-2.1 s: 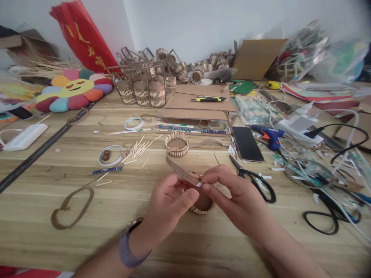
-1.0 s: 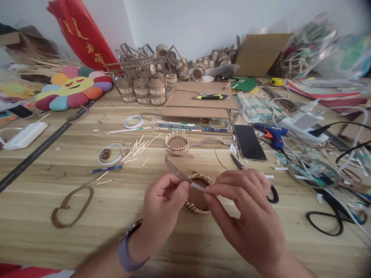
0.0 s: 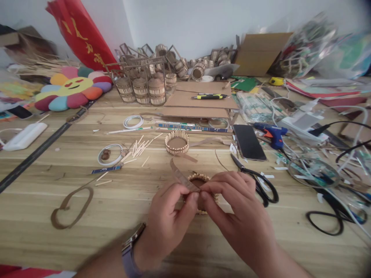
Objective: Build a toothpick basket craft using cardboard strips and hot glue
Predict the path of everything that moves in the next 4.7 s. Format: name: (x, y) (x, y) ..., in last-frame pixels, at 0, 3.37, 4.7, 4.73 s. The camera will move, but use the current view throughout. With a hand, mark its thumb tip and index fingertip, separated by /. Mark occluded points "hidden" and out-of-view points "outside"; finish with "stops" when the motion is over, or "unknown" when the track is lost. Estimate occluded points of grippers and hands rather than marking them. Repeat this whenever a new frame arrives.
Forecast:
round toothpick basket with cardboard base: (199, 192) (199, 192) (183, 193) (183, 193)
long brown cardboard strip: (184, 178) outside outside outside
left hand: (191, 194)/(193, 202) (230, 234)/(209, 220) (191, 213)/(184, 216) (190, 212)/(183, 216)
right hand: (204, 189)/(203, 197) outside outside outside

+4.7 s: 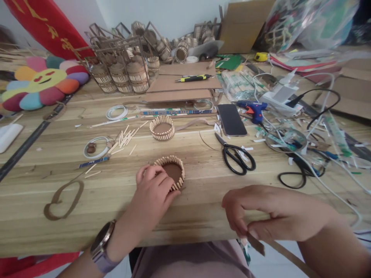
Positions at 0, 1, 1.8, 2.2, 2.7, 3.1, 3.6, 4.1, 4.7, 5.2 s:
round toothpick basket with cardboard base: (170, 173) (169, 168) (169, 168) (169, 168) (169, 168) (169, 167) (169, 167) (169, 167) (170, 165) (172, 166)
long brown cardboard strip: (285, 253) (271, 244) (252, 236) (250, 238) (249, 240) (243, 229) (229, 218) (223, 216) (223, 214) (219, 213)
left hand: (177, 188)/(171, 192) (164, 182)/(163, 185) (168, 181)/(170, 182) (169, 181)/(166, 186) (169, 181)/(168, 185) (172, 187)/(172, 179) (178, 187)/(175, 179) (176, 181)/(176, 181) (174, 178)/(176, 183) (173, 180)/(175, 185)
right hand: (245, 237)/(247, 239) (218, 212)/(215, 220) (207, 206)/(204, 214) (206, 209)/(203, 218) (206, 212)/(204, 220) (201, 196)/(201, 202) (194, 178)/(195, 180) (190, 172)/(191, 177) (189, 172)/(191, 175) (196, 182)/(189, 178)

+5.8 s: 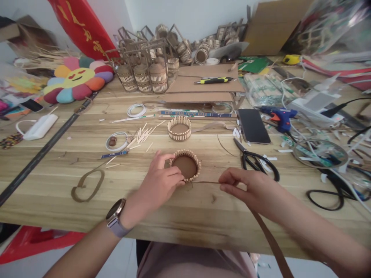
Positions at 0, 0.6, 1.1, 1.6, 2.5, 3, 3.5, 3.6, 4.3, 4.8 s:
long brown cardboard strip: (259, 220) (251, 202) (249, 200) (249, 199) (243, 202) (262, 200) (203, 168) (203, 168) (197, 169) (198, 165)
left hand: (181, 179)/(182, 184) (180, 179)/(182, 183) (181, 180)/(183, 181) (198, 179)/(192, 180) (202, 173)/(194, 176) (195, 172)/(192, 178) (190, 182)/(182, 180) (194, 182)/(184, 179) (187, 176)/(182, 182) (197, 172)/(188, 174)
right hand: (222, 184)/(221, 187) (213, 166)/(215, 170) (213, 165)/(213, 169) (213, 166)/(214, 169) (206, 167)/(203, 170) (205, 167)/(199, 169) (213, 168)/(212, 172) (212, 167)/(212, 171) (207, 165)/(206, 168) (204, 162)/(204, 165)

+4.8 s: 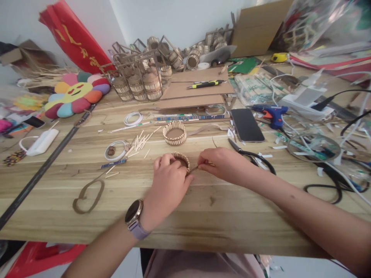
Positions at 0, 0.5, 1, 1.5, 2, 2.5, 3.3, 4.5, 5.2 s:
long brown cardboard strip: (194, 168) (193, 166) (192, 168) (198, 171) (195, 170) (194, 169) hidden hidden (194, 183)
left hand: (193, 176)/(186, 178) (192, 173)/(189, 177) (192, 177)/(186, 177) (188, 176)/(187, 183) (188, 183)/(185, 189) (194, 179)/(187, 180) (193, 179)/(189, 184) (194, 178)/(191, 183) (189, 178)/(186, 186)
right hand: (200, 165)/(201, 167) (198, 161)/(197, 164) (194, 167)/(193, 168) (203, 170)/(196, 164) (198, 165)/(200, 168) (196, 163)/(198, 165) (196, 171)/(198, 173) (197, 163)/(197, 165) (197, 177)/(192, 178)

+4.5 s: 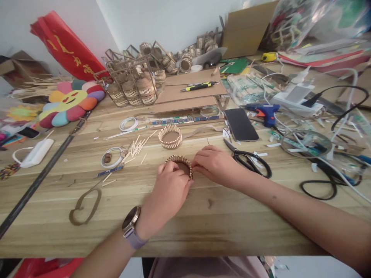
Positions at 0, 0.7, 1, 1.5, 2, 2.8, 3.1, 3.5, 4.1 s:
left hand: (191, 181)/(189, 187) (186, 182)/(183, 190) (180, 185)/(177, 193) (180, 187)/(181, 184) (184, 183)/(184, 186) (186, 183)/(189, 182) (189, 181)/(190, 183) (189, 180)/(191, 184) (188, 176)/(190, 177)
right hand: (193, 165)/(194, 167) (194, 181)/(189, 181) (197, 174)/(194, 181) (188, 175)/(187, 176) (187, 175)/(189, 179) (191, 176)/(191, 179) (192, 175)/(192, 176) (191, 176)/(193, 177) (197, 170)/(192, 169)

